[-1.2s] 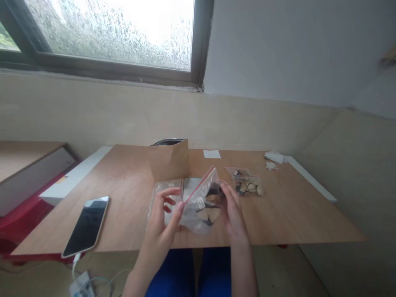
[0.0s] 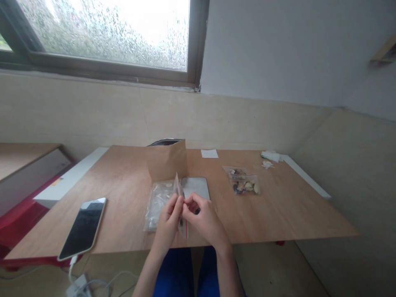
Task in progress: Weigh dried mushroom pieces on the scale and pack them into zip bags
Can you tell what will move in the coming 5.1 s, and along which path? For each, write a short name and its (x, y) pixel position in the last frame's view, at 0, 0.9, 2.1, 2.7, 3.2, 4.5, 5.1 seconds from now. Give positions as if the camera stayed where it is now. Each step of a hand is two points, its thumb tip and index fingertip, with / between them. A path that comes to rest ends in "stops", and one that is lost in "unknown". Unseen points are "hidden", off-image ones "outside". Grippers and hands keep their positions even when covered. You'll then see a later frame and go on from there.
clear zip bag with red seal: (180, 206) (202, 208) (177, 207) (172, 195) stops
handful of pale and dark dried mushroom slices: hidden (199, 197) hidden (183, 191) (177, 151) (164, 141) hidden
left hand: (185, 198)/(180, 210) (171, 199)/(180, 212) (165, 192)/(177, 187) (163, 188)/(175, 185) (163, 191)/(171, 186) stops
right hand: (183, 203)/(183, 210) (208, 188)/(200, 191) unknown

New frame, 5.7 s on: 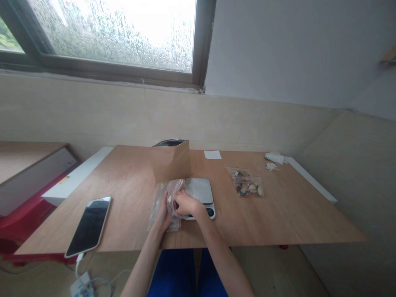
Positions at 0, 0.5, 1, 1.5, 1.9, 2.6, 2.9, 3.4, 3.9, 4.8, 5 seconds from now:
clear zip bag with red seal: (175, 199) (175, 199) (175, 196) (175, 197) (176, 197) (195, 202) (173, 203) (172, 203) (168, 202) stops
clear zip bag with red seal: (249, 187) (249, 187) (249, 187) (249, 187) (249, 187) (249, 187) (249, 187) (252, 187) (209, 200) (193, 213) (197, 198)
dark dried mushroom pieces: (176, 205) (178, 204) (181, 151) (171, 141) hidden hidden hidden hidden hidden hidden hidden
handful of pale dried mushroom slices: (251, 189) (251, 189) (251, 189) (251, 189) (251, 189) (251, 189) (251, 189) (231, 196) (211, 202) (189, 215) (194, 202)
left hand: (170, 192)/(178, 187) (169, 192)/(179, 187) (166, 191)/(178, 187) (166, 191)/(173, 185) (166, 192)/(177, 187) (184, 191)/(187, 192) (167, 187)/(167, 185) (180, 201)/(180, 191) (186, 193)/(189, 188) (188, 190)/(185, 193) (188, 190)/(183, 191)
right hand: (177, 211)/(176, 210) (179, 210)/(175, 213) (181, 151)/(176, 146) (173, 140)/(167, 137) (172, 142)/(169, 143) (211, 183)/(208, 186) (234, 186)/(237, 180) (242, 187)/(243, 188) (227, 189)/(225, 190) (198, 207)/(199, 210) (198, 195)/(198, 200)

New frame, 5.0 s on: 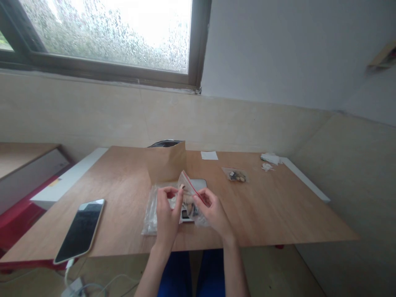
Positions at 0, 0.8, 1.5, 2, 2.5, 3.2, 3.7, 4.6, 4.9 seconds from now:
clear zip bag with red seal: (191, 200) (187, 209) (191, 201) (183, 200) (183, 204) (176, 203) (168, 198) stops
handful of pale dried mushroom slices: (189, 204) (190, 200) (191, 197) (181, 198) (187, 203) (187, 202) (183, 155) (159, 144) (165, 143)
small brown dried mushroom piece: hidden hidden hidden (181, 214) (176, 212) (169, 209) (169, 200) stops
left hand: (183, 191)/(178, 192) (189, 195)/(185, 206) (179, 196)/(189, 196) (173, 193)/(185, 193) (178, 198)/(182, 207) (168, 192)/(177, 193) (164, 197)/(169, 194) stops
right hand: (193, 196)/(193, 201) (188, 198)/(191, 206) (207, 186)/(205, 195) (191, 199)/(188, 189) (180, 212)/(181, 191) (180, 206)/(185, 194) (175, 155)/(183, 150) (157, 144)/(157, 141) (166, 143)/(163, 141)

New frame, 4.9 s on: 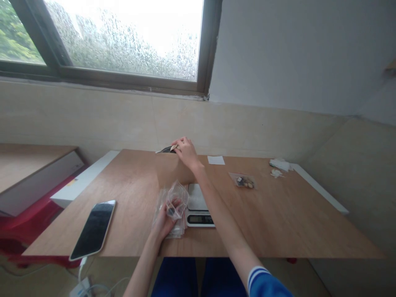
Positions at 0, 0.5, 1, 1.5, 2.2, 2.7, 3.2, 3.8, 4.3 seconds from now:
small brown dried mushroom piece: (176, 203) (177, 202) (177, 204) (177, 207) hidden hidden (185, 139) hidden hidden
left hand: (170, 201)/(176, 198) (171, 200)/(176, 197) (173, 198)/(179, 197) (174, 199)/(179, 198) (174, 206)/(173, 196) (171, 199)/(175, 192) (170, 201)/(174, 197) (171, 201)/(174, 199) (173, 204)/(171, 205)
right hand: (175, 148)/(172, 146) (182, 154)/(177, 156) unknown

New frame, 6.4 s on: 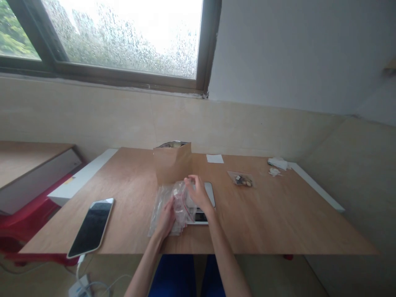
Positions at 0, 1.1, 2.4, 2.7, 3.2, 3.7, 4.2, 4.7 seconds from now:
clear zip bag with red seal: (182, 205) (176, 202) (168, 207) stops
clear zip bag with red seal: (241, 179) (241, 179) (197, 196) (192, 201) (200, 203) (193, 202) (200, 202) (193, 202)
handful of brown and dark dried mushroom slices: (243, 180) (243, 180) hidden (193, 205) (195, 204) (198, 203) (202, 201) (191, 210)
left hand: (176, 197)/(180, 196) (164, 195)/(167, 196) (201, 213)/(191, 193) (189, 207)/(190, 197) (192, 202)/(186, 204) (195, 202)/(195, 210) (179, 201)/(186, 207) (181, 202)/(189, 201)
right hand: (187, 179)/(189, 176) (197, 206)/(194, 203) (206, 200)/(199, 192) (213, 195)/(208, 193) (203, 199)/(200, 205) (206, 200)/(205, 206) (219, 195)/(217, 200) (210, 198)/(207, 195)

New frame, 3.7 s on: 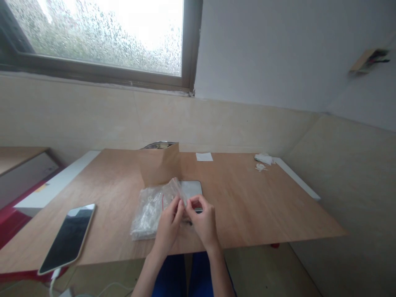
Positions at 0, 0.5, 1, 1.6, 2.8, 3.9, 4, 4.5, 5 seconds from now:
clear zip bag with red seal: (179, 201) (187, 201) (180, 202) (182, 211) (175, 210) (157, 206) (157, 206) stops
handful of brown and dark dried mushroom slices: (185, 202) (188, 200) (177, 210) (183, 208) (181, 206) (160, 136) (158, 141) stops
left hand: (180, 202)/(181, 210) (165, 201)/(172, 207) (167, 203)/(176, 201) (174, 206)/(175, 200) (170, 206)/(170, 205) (155, 207)/(154, 201) (156, 208)/(154, 203) stops
right hand: (192, 198)/(192, 205) (204, 193)/(203, 198) (196, 197)/(192, 193) (176, 207)/(175, 198) (171, 209)/(174, 197) (161, 139)/(157, 135) (157, 144)/(154, 143) (149, 145)/(153, 147) (147, 136)/(156, 135)

